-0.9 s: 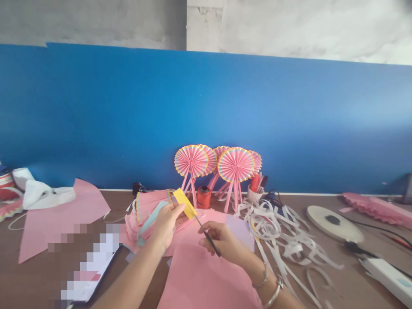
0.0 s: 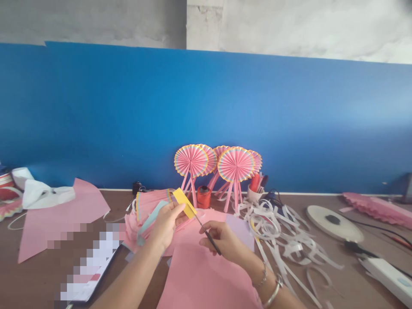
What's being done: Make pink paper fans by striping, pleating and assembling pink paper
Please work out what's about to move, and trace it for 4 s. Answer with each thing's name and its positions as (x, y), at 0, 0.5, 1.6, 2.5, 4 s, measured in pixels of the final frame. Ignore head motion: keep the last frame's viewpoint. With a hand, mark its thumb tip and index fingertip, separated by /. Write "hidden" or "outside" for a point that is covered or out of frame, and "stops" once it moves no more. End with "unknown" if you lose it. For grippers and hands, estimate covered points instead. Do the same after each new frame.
black-handled scissors: (207, 233) (207, 233) (206, 232) (206, 232) (214, 221)
bunch of yellow paper strips: (185, 203) (189, 207) (191, 208) (195, 215) (197, 214)
left hand: (189, 203)/(189, 206) (192, 208)/(192, 211) (190, 202)/(193, 203) (192, 207)/(188, 214) (201, 215)/(197, 220)
right hand: (201, 242)/(201, 236) (199, 241)/(200, 234) (200, 240)/(201, 234) (198, 240)/(199, 234) (206, 228)/(208, 220)

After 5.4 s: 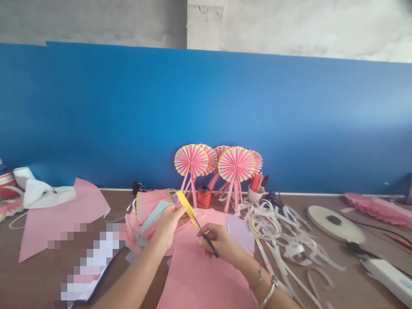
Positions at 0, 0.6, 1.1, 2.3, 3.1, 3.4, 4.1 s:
bunch of yellow paper strips: (187, 208) (187, 208) (188, 209) (191, 210) (194, 216) (194, 216) (196, 219)
left hand: (191, 206)/(186, 211) (190, 206)/(187, 211) (190, 206)/(186, 211) (196, 211)/(193, 217) (195, 209)/(190, 215) (196, 209)/(190, 215) (199, 214)/(193, 219)

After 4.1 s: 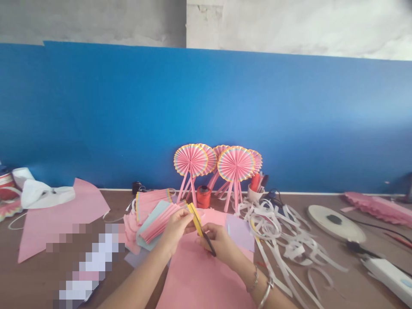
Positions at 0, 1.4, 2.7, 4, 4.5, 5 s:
black-handled scissors: (204, 234) (212, 225) (202, 235) stops
bunch of yellow paper strips: (195, 219) (196, 215) (187, 209) stops
left hand: (198, 214)/(193, 219) (205, 222)/(207, 219) (188, 206)/(184, 208) (187, 207)/(185, 208) (188, 207)/(185, 209) (192, 209)/(191, 212)
right hand: (194, 241)/(200, 239) (208, 231)/(207, 227) (193, 244)/(195, 239) stops

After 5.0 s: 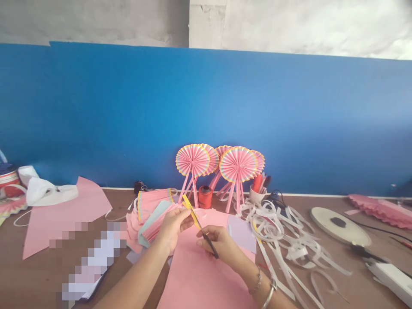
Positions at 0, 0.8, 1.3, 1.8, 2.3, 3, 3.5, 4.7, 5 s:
black-handled scissors: (205, 235) (204, 236) (204, 235) (203, 237) (204, 237) (208, 232) (228, 230) stops
left hand: (194, 210)/(193, 213) (191, 207)/(189, 211) (193, 209)/(192, 213) (191, 207)/(188, 212) (194, 208)/(192, 214) (198, 214)/(194, 219) (197, 214)/(194, 217) (176, 274)/(180, 278) (177, 254)/(176, 262)
right hand: (196, 243)/(198, 239) (195, 245)/(198, 240) (196, 244)/(199, 240) (194, 244)/(197, 241) (194, 244)/(198, 240) (197, 237)/(203, 233) (234, 237)/(232, 232) (204, 254)/(203, 263) (201, 255)/(200, 265)

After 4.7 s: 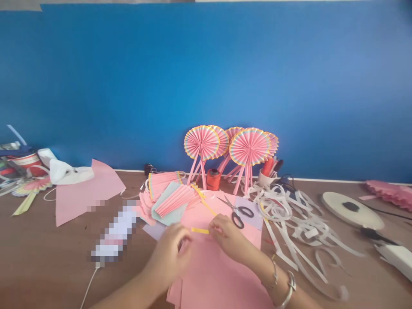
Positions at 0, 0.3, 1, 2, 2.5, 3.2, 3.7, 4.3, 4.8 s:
thin yellow paper strip: (200, 231) (199, 234) (199, 238) stops
left hand: (188, 244)/(192, 248) (188, 229)/(187, 235) (185, 234)/(185, 240) (183, 236)/(186, 241) (183, 236)/(185, 240) (183, 236)/(185, 240) (183, 236)/(185, 240) (183, 237)/(185, 241) (180, 236)/(184, 236)
right hand: (214, 229)/(212, 237) (210, 230)/(209, 238) (213, 235)/(206, 235) (214, 238)/(206, 235) (214, 238)/(206, 235) (214, 239)/(207, 235) (214, 238)/(206, 235) (214, 238)/(206, 235) (225, 237)/(213, 229)

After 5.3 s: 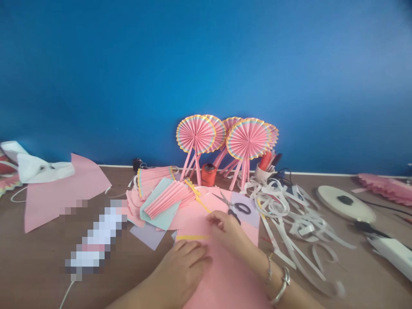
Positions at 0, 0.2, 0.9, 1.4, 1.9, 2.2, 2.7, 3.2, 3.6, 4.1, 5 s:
thin yellow paper strip: (192, 238) (193, 236) (188, 238) (184, 241) (187, 242) (187, 242) (187, 242) hidden hidden hidden hidden
thin yellow paper strip: (205, 207) (205, 207) (205, 207) (206, 209) (206, 218) (204, 225) (202, 229) (205, 240) stops
left hand: (201, 274)/(216, 263) (197, 271)/(214, 262) (197, 269)/(202, 273) (201, 267)/(204, 266) (197, 259)/(205, 261) (187, 220)/(184, 213) (193, 222)/(191, 230) (195, 250)/(199, 258) (194, 249)/(197, 259) (195, 249)/(200, 254) (193, 251)/(203, 246)
right hand: (218, 230)/(207, 224) (219, 218)/(213, 217) (223, 218)/(218, 223) (220, 219)/(212, 216) (221, 225)/(217, 224) (219, 231)/(215, 230) (203, 227)/(198, 223) (218, 234)/(217, 237) stops

